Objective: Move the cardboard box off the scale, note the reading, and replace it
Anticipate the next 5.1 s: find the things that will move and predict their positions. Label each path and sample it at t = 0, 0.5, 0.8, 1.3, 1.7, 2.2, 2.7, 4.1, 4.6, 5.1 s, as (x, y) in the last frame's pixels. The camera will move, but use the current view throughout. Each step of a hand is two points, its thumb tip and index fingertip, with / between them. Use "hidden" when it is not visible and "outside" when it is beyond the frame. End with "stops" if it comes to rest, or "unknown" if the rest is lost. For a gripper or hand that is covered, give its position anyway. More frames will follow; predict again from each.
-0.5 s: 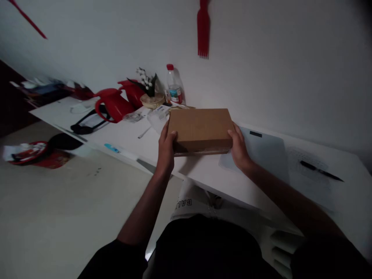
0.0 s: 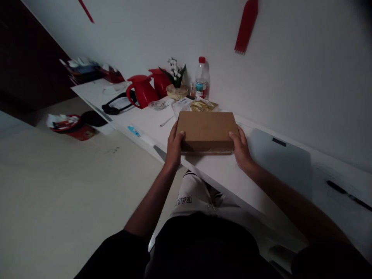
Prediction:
brown cardboard box: (208, 132) (207, 134) (206, 134) (231, 143) stops
black pen: (349, 195) (349, 195) (349, 195) (349, 195) (349, 195) (349, 195) (349, 195) outside outside outside
right hand: (230, 132)/(232, 124) (229, 135)/(231, 126) (228, 135)/(231, 127) (275, 127)/(261, 118) (325, 142)/(298, 147) outside/(367, 189) (365, 210)/(365, 200) (364, 205)/(370, 218) (363, 206)/(366, 218) (367, 207)/(368, 218)

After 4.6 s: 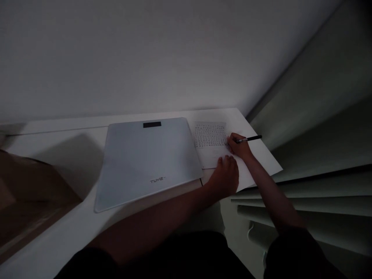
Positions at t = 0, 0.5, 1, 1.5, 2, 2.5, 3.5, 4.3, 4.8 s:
black pen: (246, 139) (248, 139) (247, 139) (246, 139) (252, 139) (228, 136) (221, 135) stops
left hand: (236, 176)/(235, 160) (236, 176)/(235, 160) (236, 176)/(234, 160) (236, 177)/(234, 160) (236, 176)/(234, 160) (237, 174)/(237, 164) (159, 232)/(171, 213) outside/(46, 273) unknown
right hand: (227, 138)/(232, 144) (228, 138)/(232, 144) (228, 138)/(232, 144) (229, 138)/(233, 144) (233, 132)/(236, 139) (228, 137)/(228, 132) (194, 136)/(188, 131) (71, 269)/(38, 277) outside

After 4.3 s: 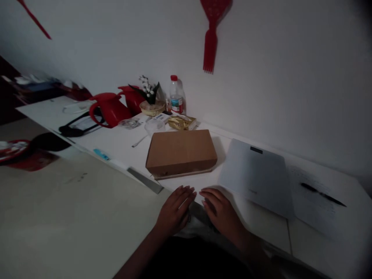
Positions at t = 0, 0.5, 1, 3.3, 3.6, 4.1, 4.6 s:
brown cardboard box: (181, 153) (181, 153) (184, 152) (272, 166) (270, 166) (271, 167) (277, 167)
left hand: (185, 205)/(196, 194) (139, 178)/(135, 161) (153, 158)/(157, 146) (247, 157)/(248, 147) (245, 157)/(245, 148) (244, 157)/(246, 150) (245, 158)/(237, 138)
right hand: (205, 202)/(197, 193) (216, 169)/(215, 154) (210, 149)/(207, 144) (310, 183)/(302, 171) (307, 182)/(298, 171) (309, 181)/(298, 170) (339, 196)/(332, 177)

